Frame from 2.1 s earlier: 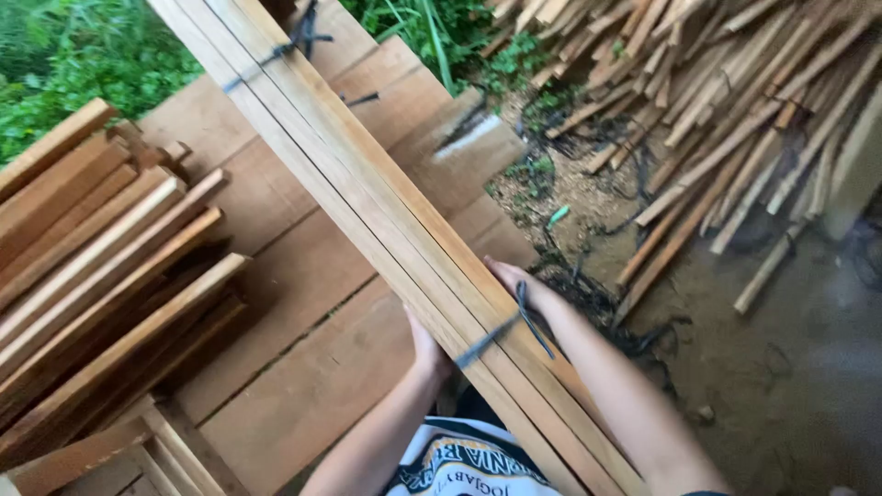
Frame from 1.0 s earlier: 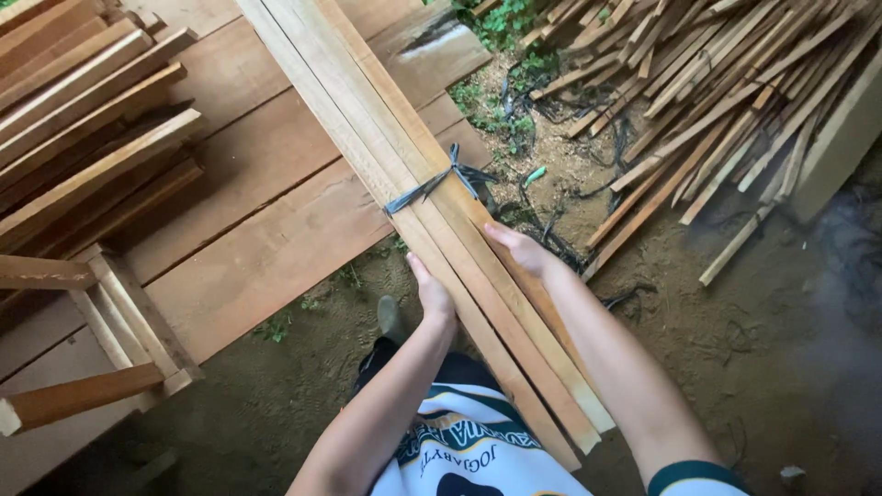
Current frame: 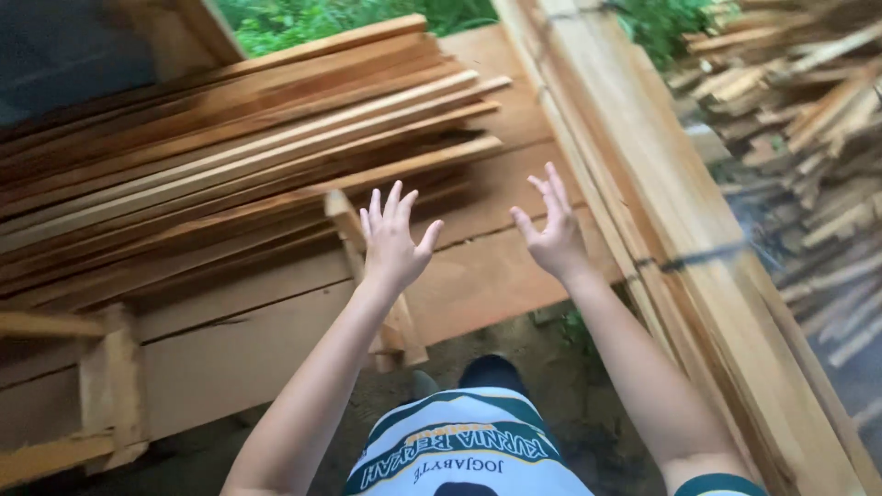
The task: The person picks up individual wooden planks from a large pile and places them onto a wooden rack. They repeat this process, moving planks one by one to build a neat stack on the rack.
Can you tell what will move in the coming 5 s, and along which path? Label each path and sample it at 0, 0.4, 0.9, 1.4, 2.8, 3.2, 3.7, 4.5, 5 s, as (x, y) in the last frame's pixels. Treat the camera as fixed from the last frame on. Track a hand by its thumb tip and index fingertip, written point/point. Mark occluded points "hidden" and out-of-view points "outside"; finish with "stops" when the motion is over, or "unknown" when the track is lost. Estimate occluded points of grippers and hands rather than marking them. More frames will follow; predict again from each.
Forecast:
short light-brown wooden plank: hidden (233, 202) (233, 202) (233, 202) (233, 202) (219, 218) (217, 231) (164, 276) (246, 298)
left hand: (439, 226)/(415, 195) (334, 215)/(311, 191) (198, 222)/(182, 201) (123, 241)/(117, 222) (148, 241)/(119, 208) (141, 245)/(130, 228) (142, 243)/(136, 226) outside (144, 319)/(144, 301)
right hand: (515, 215)/(529, 181) (391, 189)/(396, 160) (238, 194)/(239, 166) (151, 246)/(163, 222) (218, 196)/(222, 165) (221, 215)/(232, 180) (238, 208)/(241, 181) (160, 251)/(186, 238) (254, 292)/(257, 271)

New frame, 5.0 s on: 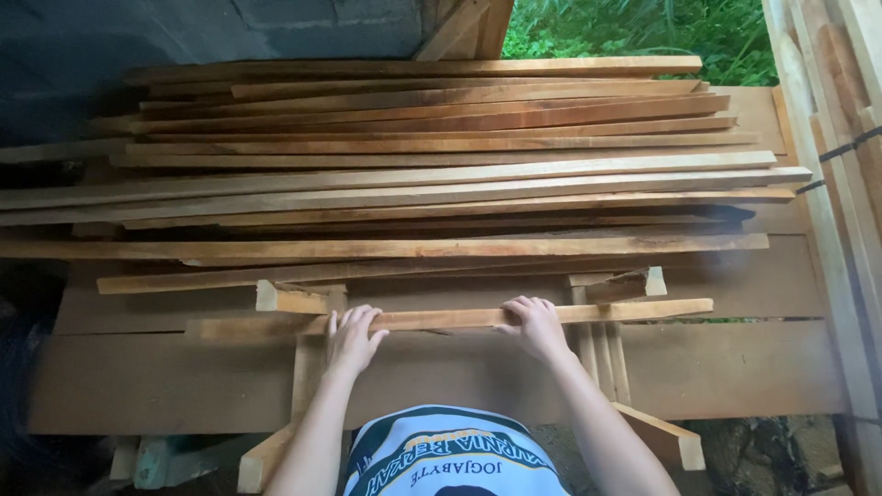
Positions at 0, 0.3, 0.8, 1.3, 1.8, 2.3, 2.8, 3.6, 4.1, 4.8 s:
short light-brown wooden plank: (448, 318) (447, 323) (451, 373) (455, 392) (455, 396) (453, 395) (450, 391) (445, 392) stops
left hand: (384, 333)/(381, 312) (389, 338)/(380, 319) (389, 391)/(381, 371) (395, 412)/(382, 387) (402, 409)/(387, 393) (403, 410)/(388, 393) (399, 412)/(381, 393) (398, 413)/(382, 390) (406, 411)/(392, 390) (412, 403)/(395, 402)
right hand: (500, 330)/(502, 309) (494, 334)/(501, 315) (501, 383)/(505, 364) (501, 404)/(510, 388) (502, 408)/(510, 391) (502, 409)/(511, 392) (494, 409)/(508, 384) (487, 411)/(495, 390) (486, 413)/(499, 394) (480, 412)/(504, 402)

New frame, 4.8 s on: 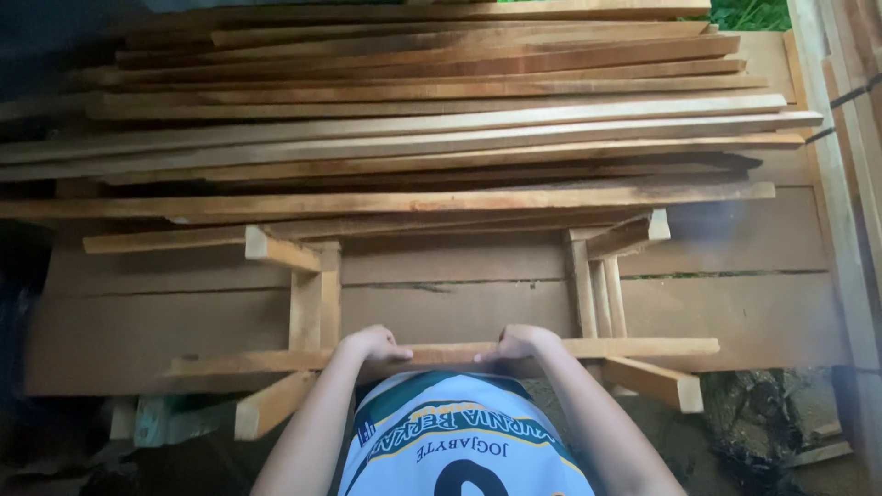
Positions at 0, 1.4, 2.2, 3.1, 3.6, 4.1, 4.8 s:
brown wooden plank with tapered end: hidden (415, 189) (410, 208) (429, 314) (425, 331) (426, 343) (424, 334)
left hand: (411, 357)/(395, 358) (394, 208)/(384, 190) (365, 223)/(366, 198) (385, 335)/(388, 313) (413, 363)/(398, 320) (416, 362)/(393, 343) (413, 360)/(391, 327)
right hand: (479, 363)/(503, 355) (482, 200)/(477, 179) (491, 220)/(484, 190) (496, 323)/(491, 298) (461, 326)/(479, 319) (447, 353)/(476, 342) (457, 337)/(467, 315)

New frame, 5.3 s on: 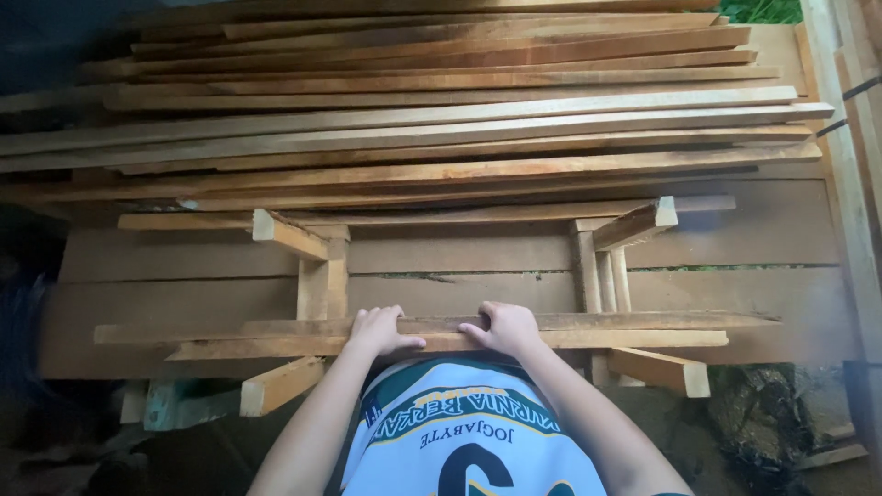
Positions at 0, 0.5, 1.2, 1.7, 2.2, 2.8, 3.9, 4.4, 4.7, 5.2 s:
long golden wooden plank: (411, 172) (411, 172) (411, 172) (411, 172) (411, 172) (424, 173) (409, 116) stops
wooden plank with white tip: (462, 190) (462, 190) (462, 190) (462, 190) (462, 190) (462, 190) (462, 190) (448, 186) (435, 153) (453, 277)
left hand: (423, 344)/(401, 323) (425, 346)/(400, 328) (423, 346)/(402, 318) (429, 348)/(400, 330) (425, 344)/(399, 332) (373, 189)/(364, 161) (403, 158)/(379, 128) (393, 200)/(388, 178) (370, 162)/(369, 129) (388, 290)/(386, 266)
right hand: (464, 327)/(484, 319) (462, 331)/(489, 323) (465, 328)/(484, 313) (458, 329)/(490, 329) (458, 315)/(487, 321) (503, 180)/(508, 147) (500, 162)/(517, 120) (506, 191)/(507, 166) (520, 162)/(521, 128) (533, 287)/(532, 269)

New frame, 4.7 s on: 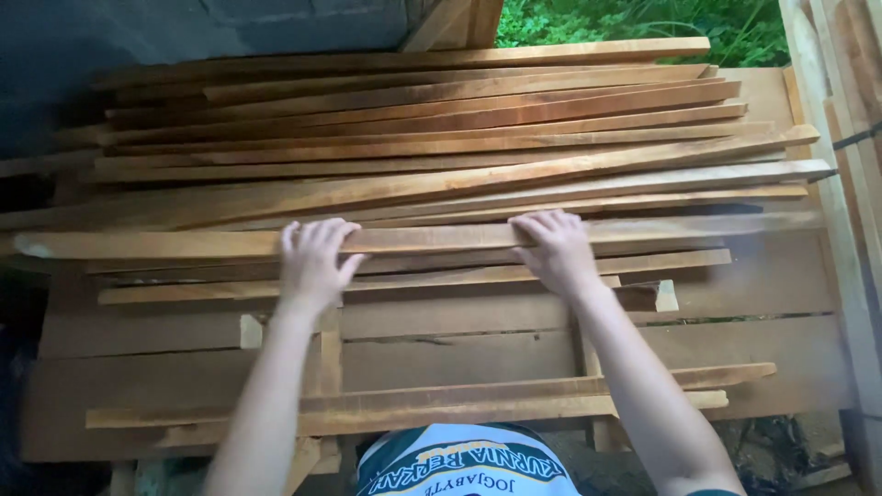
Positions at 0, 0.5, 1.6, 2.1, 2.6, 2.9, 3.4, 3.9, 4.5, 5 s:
wooden plank with white tip: (427, 240) (451, 364) (451, 381) (462, 377) (466, 373) (466, 375) (468, 375) (471, 381) (465, 376) (463, 377)
left hand: (362, 257)/(360, 226) (386, 389)/(383, 361) (421, 424)/(389, 383) (423, 424)/(390, 383) (423, 423)/(390, 381) (421, 422)/(390, 381) (422, 424)/(391, 380) (421, 421)/(390, 381) (424, 422)/(390, 382) (412, 394)/(397, 374)
right hand: (514, 252)/(513, 221) (533, 380)/(532, 359) (452, 394)/(473, 376) (455, 390)/(471, 377) (456, 389)/(457, 366) (456, 384)/(461, 372) (449, 391)/(469, 374) (451, 392)/(465, 379) (448, 390)/(466, 369) (452, 377)/(463, 371)

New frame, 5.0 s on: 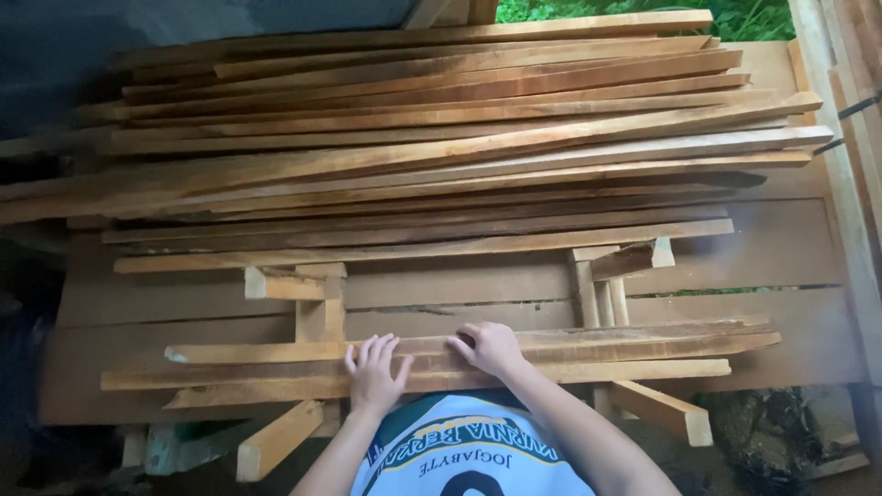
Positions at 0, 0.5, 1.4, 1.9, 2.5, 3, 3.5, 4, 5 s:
thin square-ended wooden plank: (427, 248) (431, 259) (458, 305) (469, 305) (459, 313) (457, 335) (457, 338) (460, 323) (460, 328)
left hand: (411, 359)/(397, 340) (371, 253)/(363, 275) (373, 312)/(377, 319) (400, 303)/(387, 319) (445, 393)/(407, 345) (441, 395)/(407, 346) (439, 403)/(411, 329) (437, 401)/(417, 325) (438, 403)/(423, 323)
right hand: (450, 339)/(461, 336) (507, 246)/(508, 266) (623, 289)/(605, 284) (560, 290)/(557, 298) (476, 312)/(481, 298) (448, 335)/(462, 331) (447, 347)/(466, 334) (458, 334)/(461, 315) (459, 343)/(469, 328)

